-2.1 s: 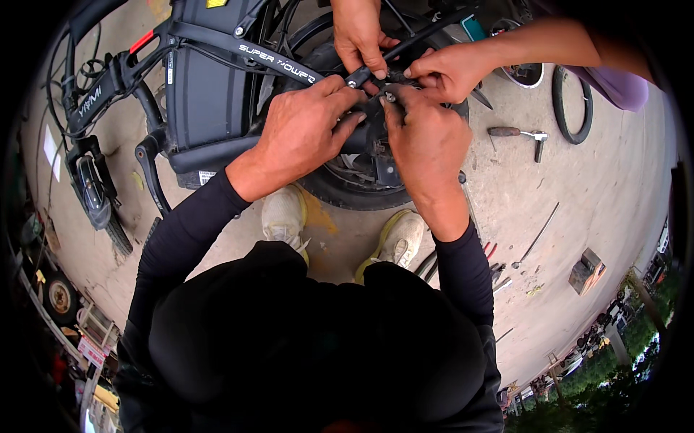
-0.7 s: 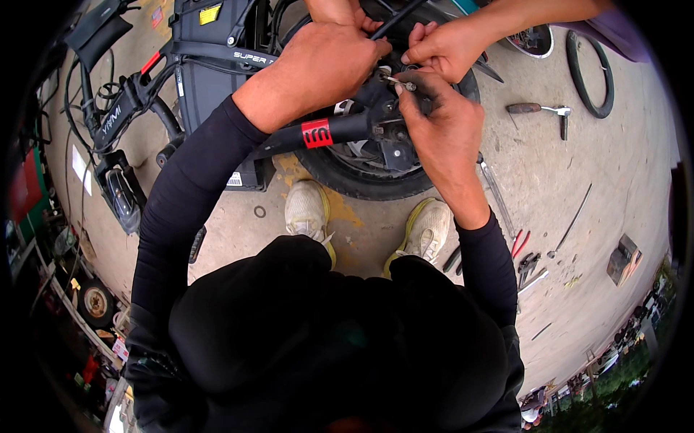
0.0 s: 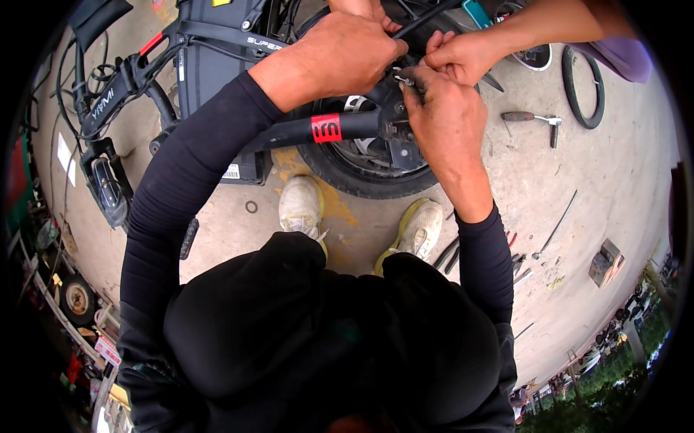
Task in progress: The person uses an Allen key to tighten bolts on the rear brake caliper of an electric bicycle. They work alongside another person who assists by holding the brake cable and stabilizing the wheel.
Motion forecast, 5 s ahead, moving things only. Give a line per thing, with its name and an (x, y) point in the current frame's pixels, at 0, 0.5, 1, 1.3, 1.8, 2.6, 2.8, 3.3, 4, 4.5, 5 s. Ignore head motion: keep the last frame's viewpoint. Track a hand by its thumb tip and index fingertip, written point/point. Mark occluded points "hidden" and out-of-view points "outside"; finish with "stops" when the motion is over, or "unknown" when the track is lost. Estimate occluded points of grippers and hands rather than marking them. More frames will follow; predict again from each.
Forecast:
small silver bolt: (403, 80) (403, 76) (405, 74) (404, 74) (406, 74) (404, 78) (406, 79) (436, 91) (473, 166) (487, 205) (464, 105)
right hand: (409, 87)/(409, 76) (405, 84)/(408, 75) (404, 80)/(409, 72) (402, 78)/(409, 72) (404, 81)/(409, 72) (403, 83)/(409, 73) (406, 83)/(411, 73) (444, 103)/(450, 92) (483, 195)/(477, 199) (488, 209)/(482, 187) (450, 108)/(442, 87)

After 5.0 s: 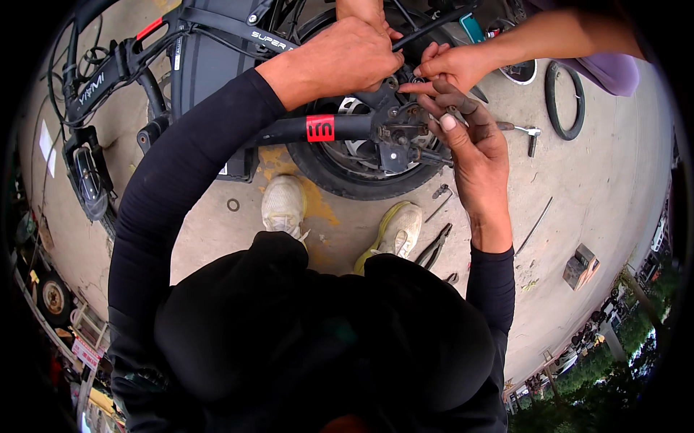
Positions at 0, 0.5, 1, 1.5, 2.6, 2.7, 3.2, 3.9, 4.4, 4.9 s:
left hand: (373, 68)/(393, 54) (382, 66)/(391, 57) (385, 67)/(393, 58) (385, 65)/(388, 58) (388, 73)/(388, 64) (394, 78)/(393, 69) (380, 81)/(383, 69) (387, 77)/(387, 66) (380, 79)/(381, 66) (364, 68)/(387, 48)
right hand: (442, 117)/(436, 96) (415, 89)/(420, 73) (407, 94)/(414, 85) (403, 93)/(410, 86) (410, 103)/(408, 100) (414, 105)/(413, 103) (407, 100)/(405, 96) (399, 94)/(400, 94) (400, 92)/(403, 89) (541, 142)/(537, 140)

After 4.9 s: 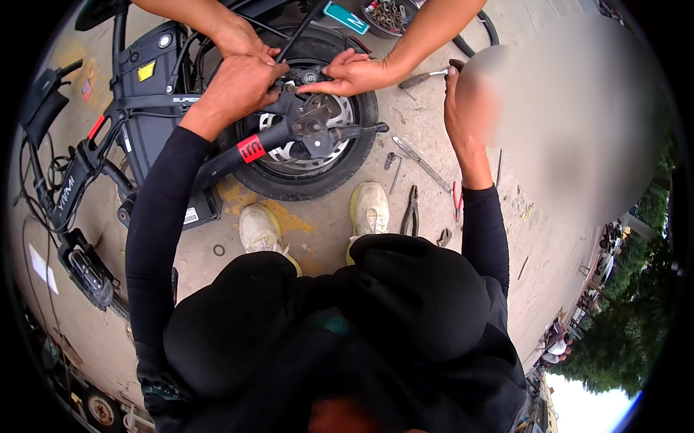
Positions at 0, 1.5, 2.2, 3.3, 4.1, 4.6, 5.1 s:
L-shaped Allen key: (397, 171) (371, 70) (378, 82) (378, 85) (375, 84) (371, 84) (365, 83)
left hand: (267, 90)/(279, 66) (310, 73)/(341, 54) (307, 81)/(325, 59) (310, 83)/(321, 63) (310, 82)/(321, 62) (308, 85)/(320, 64) (312, 80)/(319, 67)
right hand: (439, 73)/(438, 74) (357, 73)/(359, 79) (355, 87)/(344, 73) (339, 86)/(335, 79) (353, 78)/(336, 64) (321, 89)/(341, 99) (334, 91)/(300, 67)

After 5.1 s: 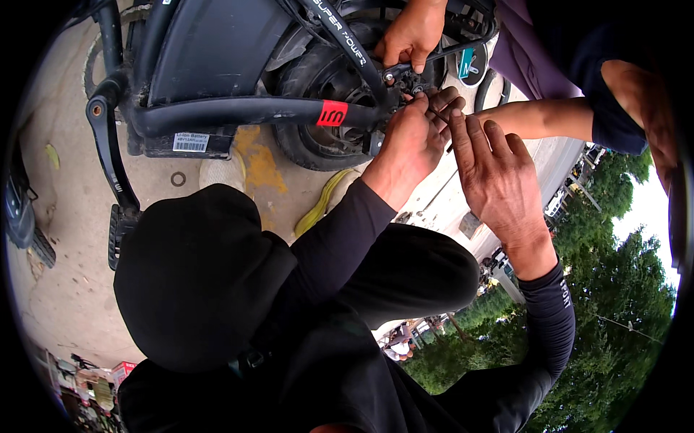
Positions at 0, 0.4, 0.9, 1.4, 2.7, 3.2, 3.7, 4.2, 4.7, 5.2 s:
right hand: (466, 155)/(461, 113) (470, 149)/(470, 127) (458, 142)/(465, 140) (448, 121)/(435, 146) (463, 155)/(456, 124) (450, 135)/(460, 133) (447, 149)/(457, 130) (463, 154)/(468, 138) (453, 141)/(465, 143) (447, 124)/(459, 141)

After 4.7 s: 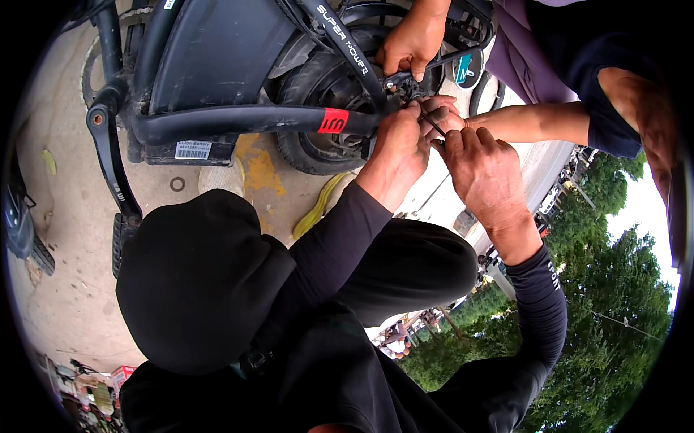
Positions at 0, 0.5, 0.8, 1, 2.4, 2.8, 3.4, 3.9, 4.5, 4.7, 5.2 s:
L-shaped Allen key: (435, 126) (433, 121) (431, 122) (430, 123) (427, 103) (431, 114) (431, 121) (436, 120) stops
black-handled pliers: hidden hidden hidden hidden (493, 149) (482, 147) (488, 166) (486, 173) (486, 178) (483, 177) (479, 185)
left hand: (414, 103)/(442, 100) (412, 101)/(443, 100) (411, 102)/(444, 103) (407, 94)/(428, 98) (408, 89)/(425, 91) (417, 98)/(434, 96) (477, 141)/(502, 151) (483, 128)/(492, 160) (495, 148)/(502, 172) (496, 151)/(495, 170) (500, 160)/(493, 170)
right hand: (450, 147)/(461, 149) (444, 130)/(455, 147) (443, 130)/(451, 135) (439, 137)/(452, 126) (533, 192)/(544, 170) (528, 189)/(538, 181) (509, 207)/(519, 211) (507, 237)/(525, 203) (502, 228)/(508, 235) (495, 235)/(521, 233) (484, 235)/(490, 244)

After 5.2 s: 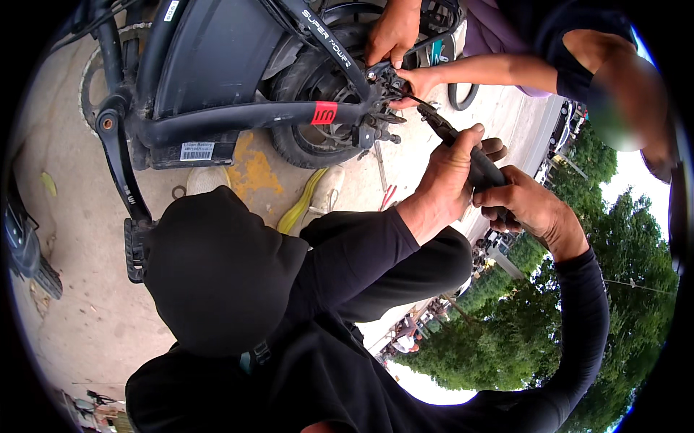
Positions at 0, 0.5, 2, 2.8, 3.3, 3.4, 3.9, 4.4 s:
L-shaped Allen key: (418, 101) (418, 108) (424, 104) (425, 113) (421, 112) stops
left hand: (480, 126)/(476, 137) (473, 126)/(483, 134) (451, 109)/(469, 135) (463, 115)/(477, 133) (463, 113)/(474, 131) (461, 116)/(473, 134) (461, 118)/(472, 138) (455, 115)/(468, 142)
right hand: (477, 197)/(484, 206) (497, 186)/(510, 179) (487, 181)/(495, 188) (502, 176)/(514, 165) (492, 175)/(498, 180) (486, 183)/(493, 193) (498, 188)/(508, 159) (490, 168)/(495, 199)

